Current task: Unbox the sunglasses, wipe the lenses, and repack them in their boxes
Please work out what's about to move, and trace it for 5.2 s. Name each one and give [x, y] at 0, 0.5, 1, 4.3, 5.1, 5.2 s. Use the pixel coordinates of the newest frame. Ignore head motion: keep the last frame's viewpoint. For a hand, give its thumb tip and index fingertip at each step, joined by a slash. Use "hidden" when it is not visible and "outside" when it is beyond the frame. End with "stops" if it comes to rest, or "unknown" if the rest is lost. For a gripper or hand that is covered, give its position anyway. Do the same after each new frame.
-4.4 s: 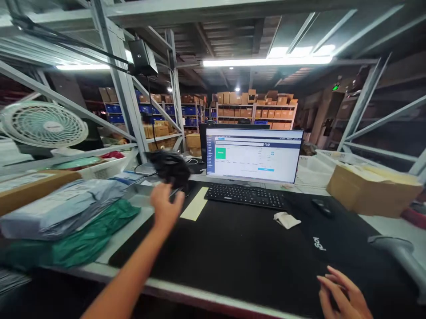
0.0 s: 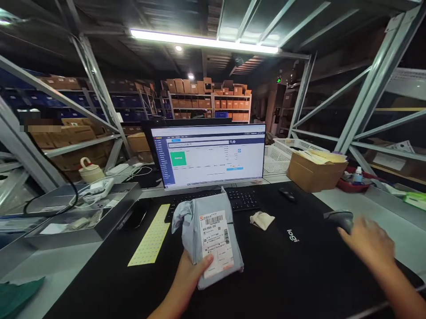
grey plastic mailer bag: [212, 237] [202, 232] [203, 236] [175, 234] [212, 271] [209, 272]
handheld barcode scanner: [341, 222] [290, 214] [269, 229] [341, 229] stops
left hand: [210, 249]/[202, 236] [206, 248]/[193, 235] [209, 253]/[192, 238] [158, 232]/[147, 221] [184, 263]/[190, 261] [182, 257]/[188, 255]
right hand: [336, 221]/[351, 219] [290, 229]/[290, 226] [269, 245]/[268, 241] [271, 204]/[270, 196] [285, 203]/[281, 196] unknown

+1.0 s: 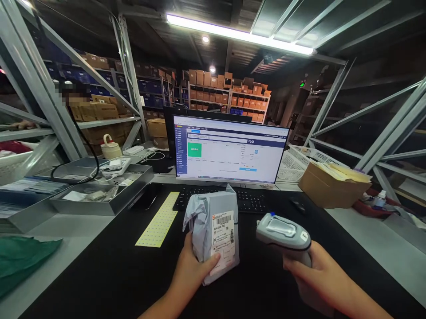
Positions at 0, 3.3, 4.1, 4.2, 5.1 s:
grey plastic mailer bag: [214, 232] [191, 226] [225, 272] [222, 272] [227, 267]
handheld barcode scanner: [288, 241] [360, 256] stops
black utility knife: hidden hidden [291, 201] [292, 202] [302, 210]
left hand: [216, 250]/[199, 231] [173, 220]/[162, 207] [194, 255]/[198, 255] [193, 250]/[197, 248] [189, 252]/[187, 226]
right hand: [283, 257]/[281, 252] [280, 213]/[281, 204] [299, 215]/[294, 207] unknown

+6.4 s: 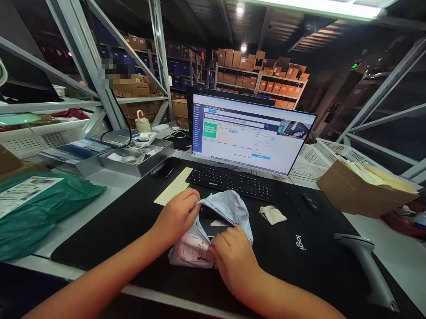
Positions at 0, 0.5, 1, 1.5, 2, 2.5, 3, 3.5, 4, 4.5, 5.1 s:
grey plastic mailer bag: [213, 226] [205, 228] [220, 235] [208, 236] [207, 239] [202, 247] [202, 252] [211, 243] [203, 229] [195, 237] [192, 241]
left hand: [198, 202]/[199, 208] [176, 201]/[178, 207] [179, 236]/[181, 237] [176, 213]/[176, 214] [184, 223]/[187, 213] [208, 233]/[220, 201] unknown
right hand: [213, 242]/[214, 252] [218, 254]/[219, 267] [175, 276]/[183, 278] [185, 268]/[190, 285] [198, 269]/[205, 277] [237, 235]/[237, 227] [252, 248]/[246, 234] [253, 234]/[250, 240] [255, 247]/[252, 248] [254, 234]/[251, 229] [246, 225]/[228, 198]

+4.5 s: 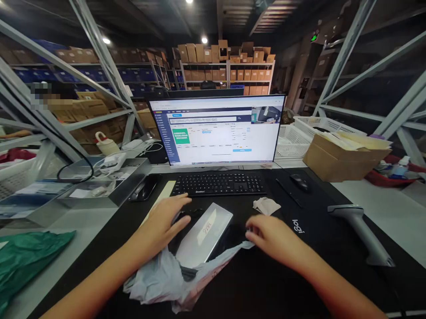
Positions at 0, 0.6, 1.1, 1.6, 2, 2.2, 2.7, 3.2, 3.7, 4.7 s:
grey plastic mailer bag: [176, 270] [203, 250] [221, 227] [12, 214] [52, 225] [91, 219] stops
printed sunglasses box sleeve: [205, 236] [208, 235] [253, 212] [249, 210] [230, 222] [228, 220] [226, 229] [222, 232] stops
strip of beige tape: [207, 227] [207, 227] [207, 227] [207, 227] [207, 227] [207, 227] [207, 227] [207, 227] [239, 225] [234, 226]
left hand: [183, 219]/[187, 206] [133, 307]/[156, 279] [151, 288]/[158, 289] outside [94, 212]/[83, 219] [123, 202]/[106, 190] [205, 249]/[203, 216] [205, 254]/[209, 237] [205, 250]/[209, 234] [207, 250]/[204, 229]
right hand: [249, 236]/[245, 232] [238, 230]/[212, 207] [274, 218]/[264, 189] [266, 224]/[265, 195] [253, 239]/[250, 205] [250, 241]/[246, 203] [247, 238]/[242, 203] [255, 218]/[251, 214] [253, 219]/[250, 215] [251, 230]/[249, 232]

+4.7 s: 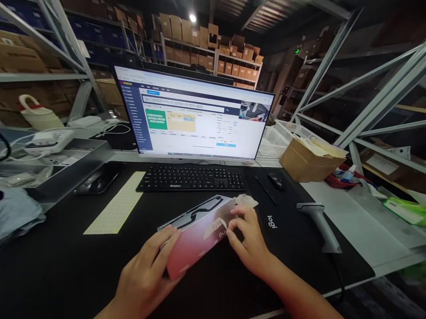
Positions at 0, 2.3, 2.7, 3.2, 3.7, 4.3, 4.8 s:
printed sunglasses box sleeve: [200, 233] [191, 219] [191, 219] [174, 218] [189, 228] [206, 228] [198, 220]
beige cleaning cloth: [247, 201] [247, 201] [247, 201] [238, 202] [245, 183] stops
left hand: [181, 254]/[180, 231] outside [138, 239]/[120, 200] [164, 238]/[144, 205] [195, 255]/[181, 241] [182, 250]/[189, 199] [172, 251]/[170, 206]
right hand: [232, 230]/[230, 233] [218, 251]/[216, 254] [233, 227]/[228, 224] [242, 205]/[239, 202] [206, 250]/[217, 197] [235, 254]/[233, 203] [232, 222]/[229, 218]

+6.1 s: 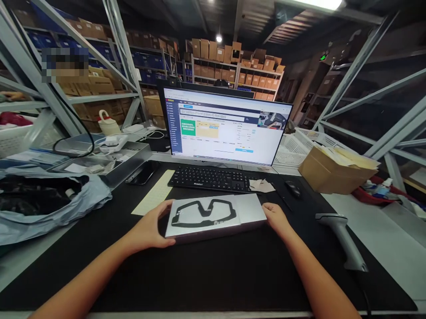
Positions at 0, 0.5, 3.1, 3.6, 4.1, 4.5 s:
printed sunglasses box sleeve: [203, 217] [127, 224] [77, 215] stops
white inner box tray: [252, 210] [236, 215] [195, 254] [175, 232] [158, 213] [192, 197]
white paper card: hidden hidden [222, 202] [219, 200] [225, 175] [203, 186]
left hand: [175, 237]/[177, 202] [89, 231]/[98, 200] [159, 283]/[149, 296] unknown
right hand: [256, 205]/[267, 215] [253, 215]/[252, 216] [255, 208]/[242, 203] [230, 202]/[214, 198] [227, 175]/[227, 174] [208, 187]/[213, 183]

